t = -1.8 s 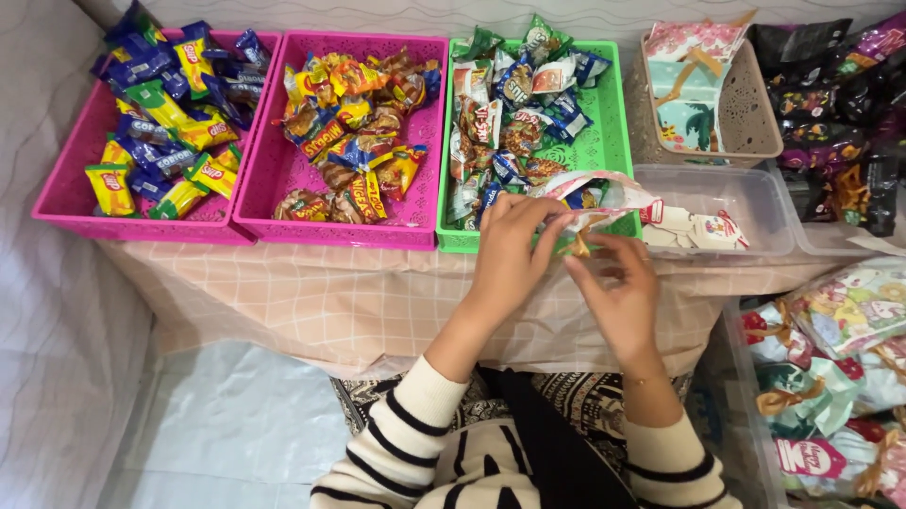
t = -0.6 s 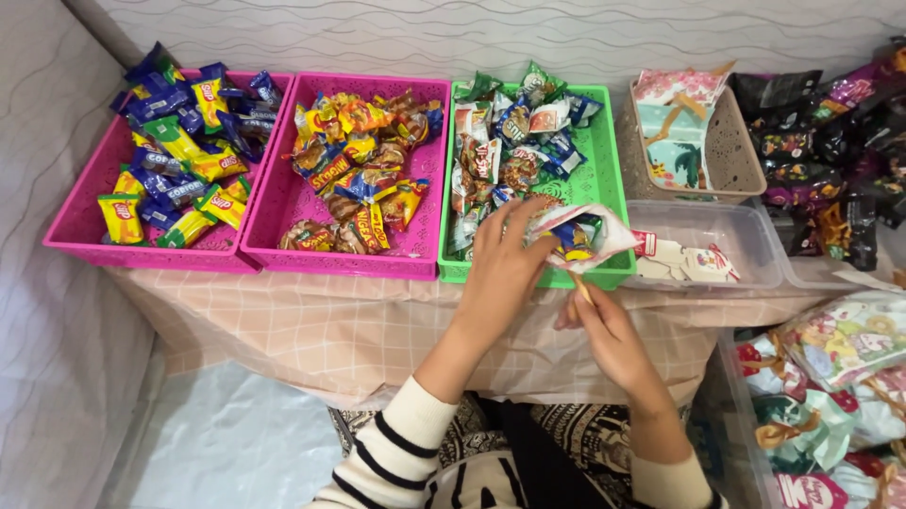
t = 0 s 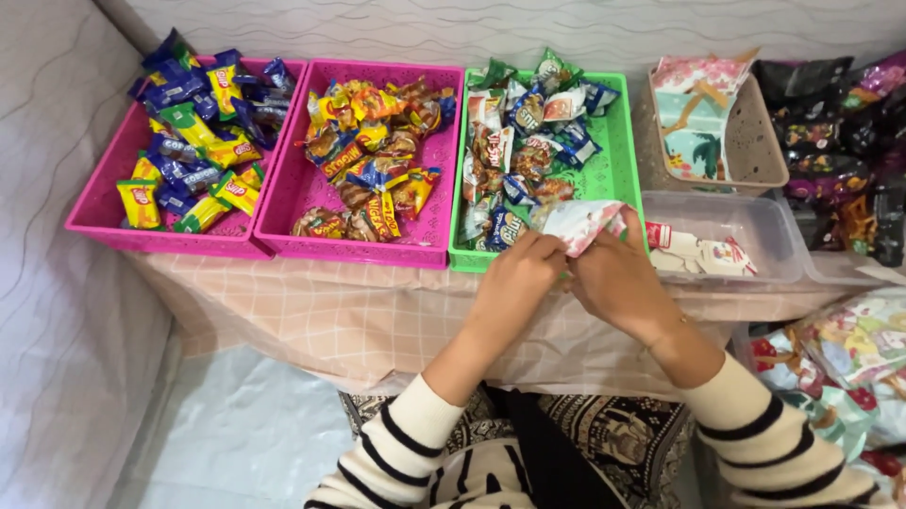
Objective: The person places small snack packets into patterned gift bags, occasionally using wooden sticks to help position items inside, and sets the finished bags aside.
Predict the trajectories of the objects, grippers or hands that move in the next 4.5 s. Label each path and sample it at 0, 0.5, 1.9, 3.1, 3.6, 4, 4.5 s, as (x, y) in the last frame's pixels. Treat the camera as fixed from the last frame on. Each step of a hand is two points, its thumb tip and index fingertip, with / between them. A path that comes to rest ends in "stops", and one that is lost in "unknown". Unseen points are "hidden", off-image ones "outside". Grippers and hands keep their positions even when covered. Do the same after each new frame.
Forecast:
left hand: (558, 263)/(557, 269) (555, 252)/(556, 250) (588, 224)/(596, 236) (592, 231)/(620, 236) (591, 239)/(611, 243) (592, 240)/(606, 248) (583, 290)/(595, 277)
right hand: (569, 282)/(573, 263) (568, 288)/(568, 239) (584, 313)/(571, 345) (587, 277)/(591, 278) (599, 307)/(597, 304) (595, 335)/(590, 338) (595, 322)/(592, 319)

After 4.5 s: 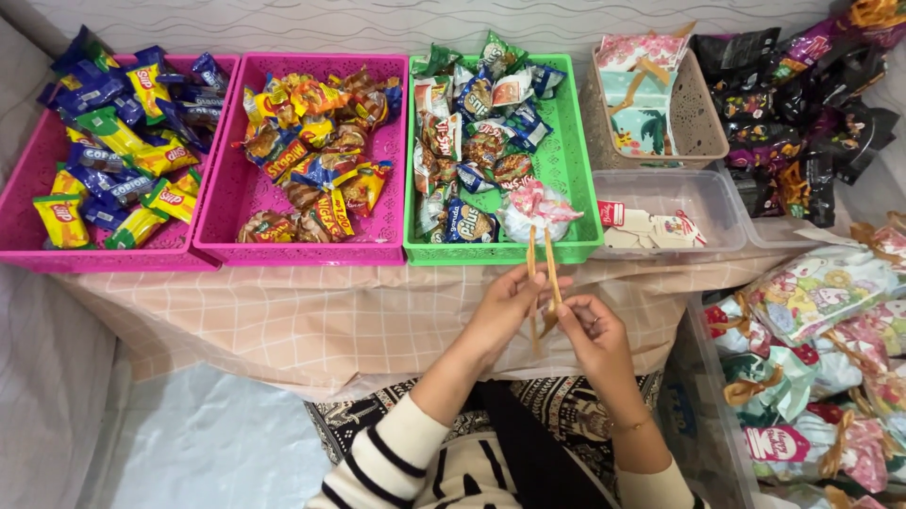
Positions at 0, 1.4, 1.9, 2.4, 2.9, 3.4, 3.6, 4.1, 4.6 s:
left hand: (543, 274)/(555, 260) (544, 267)/(541, 257) (537, 261)/(540, 264) (537, 274)/(521, 259) (538, 274)/(530, 258) (507, 257)/(506, 251) (497, 253)/(500, 250) (549, 261)/(549, 275) (546, 277)/(547, 271)
right hand: (557, 305)/(554, 302) (536, 327)/(532, 324) (574, 294)/(575, 291) (537, 263)/(539, 245) (534, 261)/(538, 247) (627, 225)/(632, 226) (626, 247)/(631, 247) (549, 331)/(553, 323) (645, 219)/(655, 220)

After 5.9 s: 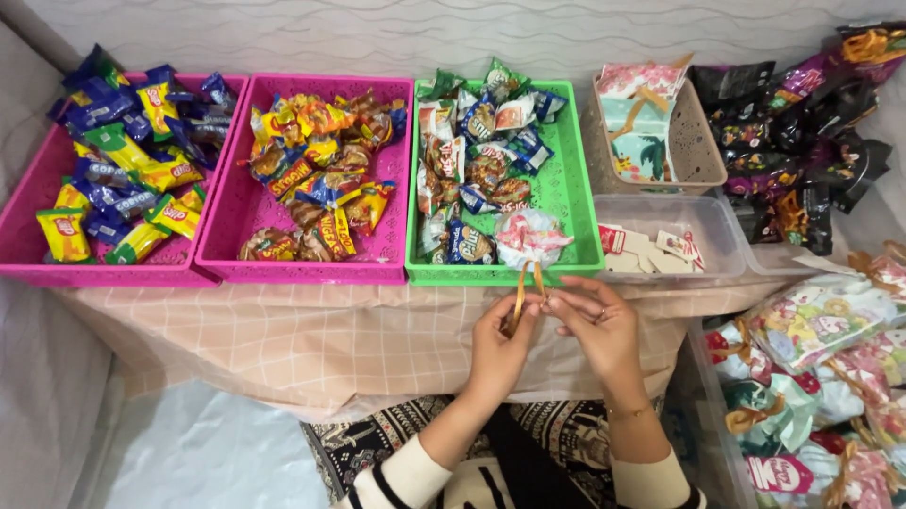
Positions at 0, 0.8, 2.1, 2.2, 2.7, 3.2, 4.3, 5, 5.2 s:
left hand: (536, 308)/(539, 300) (520, 293)/(522, 293) (524, 273)/(541, 259) (527, 276)/(541, 263) (542, 283)/(522, 260) (545, 283)/(544, 282) (550, 279)/(542, 271) (513, 257)/(504, 257) (513, 255)/(500, 249)
right hand: (552, 303)/(564, 276) (560, 292)/(568, 280) (567, 262)/(560, 260) (558, 263)/(555, 256) (546, 276)/(543, 266) (553, 274)/(556, 257) (542, 282)/(553, 279) (588, 265)/(590, 268) (585, 263)/(587, 264)

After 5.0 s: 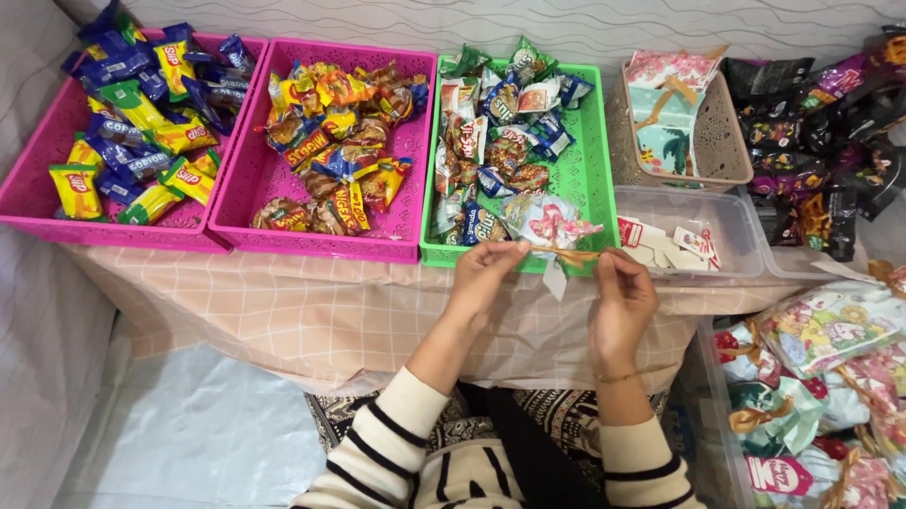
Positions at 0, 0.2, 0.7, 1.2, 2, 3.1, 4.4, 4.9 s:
pink and white patterned gift bag: (549, 222) (551, 222) (599, 252) outside outside (895, 380) stops
teal giraffe gift bag: (665, 133) (665, 133) (665, 133) (665, 133) (665, 133) (646, 127) (672, 59) (583, 240)
white paper gift tag: (555, 280) (559, 275) hidden hidden outside outside stops
left hand: (528, 242)/(519, 242) (529, 240)/(516, 234) (609, 311)/(596, 320) (572, 343)/(574, 311) (568, 352)/(571, 327) (531, 345)/(524, 318) (637, 154)/(581, 73) (536, 196)/(552, 188)
right hand: (604, 255)/(607, 259) (601, 253)/(603, 254) (557, 295)/(649, 239) outside (837, 388)/outside (652, 130)/(642, 116) (643, 92)/(655, 93) (586, 144)/(585, 143)

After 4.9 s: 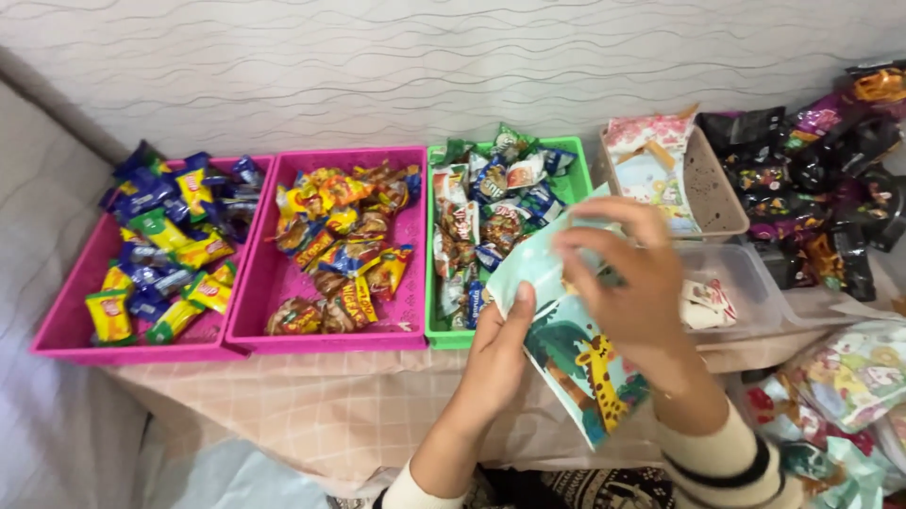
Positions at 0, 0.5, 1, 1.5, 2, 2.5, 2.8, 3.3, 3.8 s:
teal giraffe gift bag: (573, 332) (570, 372) (580, 373) (583, 359) (577, 345) (594, 351) (594, 324) (610, 335) (680, 281)
left hand: (524, 289)/(542, 272) (545, 339)/(577, 348) (549, 335)/(577, 347) (545, 328)/(570, 342) (538, 323)/(559, 342) (564, 339)/(588, 342) (581, 327)/(546, 252) (572, 299)/(587, 312) (625, 253)/(648, 242)
right hand: (561, 242)/(559, 241) (582, 353)/(583, 336) (580, 352)/(582, 338) (584, 374)/(594, 366) (598, 387)/(597, 406) (615, 328)/(614, 282) (617, 315)/(605, 308) (642, 368)/(633, 340) (635, 349)/(642, 313)

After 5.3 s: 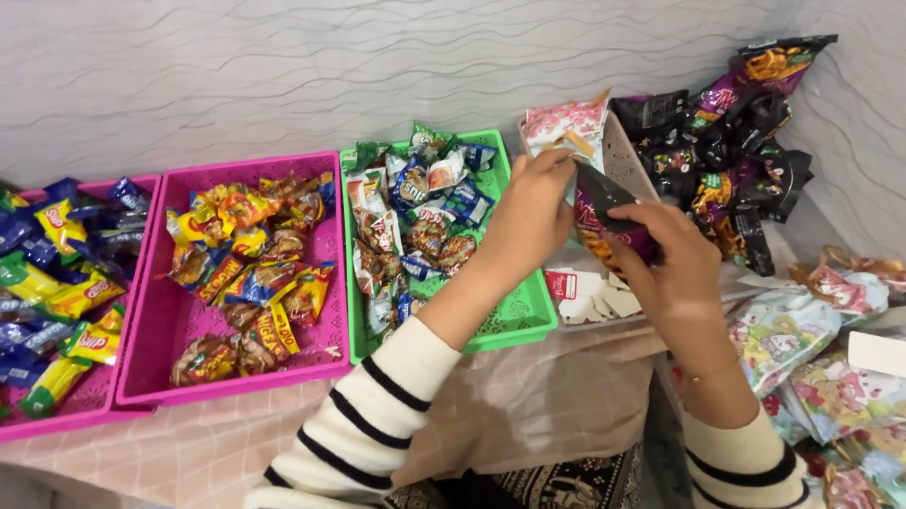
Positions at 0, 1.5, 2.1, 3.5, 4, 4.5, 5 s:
teal giraffe gift bag: (569, 184) (501, 203) (498, 260) (492, 322) (478, 319) (483, 317) (466, 325)
black and purple snack packet: (612, 219) (605, 231) (526, 282) (481, 305) (468, 311) hidden hidden
white and red snack packet: (446, 171) (446, 171) (446, 171) (460, 194) (474, 178) (489, 314) hidden
left hand: (562, 206)/(578, 168) (565, 311)/(589, 245) (496, 322)/(504, 259) (476, 345)/(474, 275) (459, 353)/(454, 275) (482, 373)/(471, 298) (491, 406)/(494, 329)
right hand: (606, 233)/(613, 209) (565, 263)/(586, 224) (536, 289)/(548, 274) (473, 218)/(450, 179) (480, 177)/(486, 136) (493, 343)/(498, 291) (497, 386)/(491, 368)

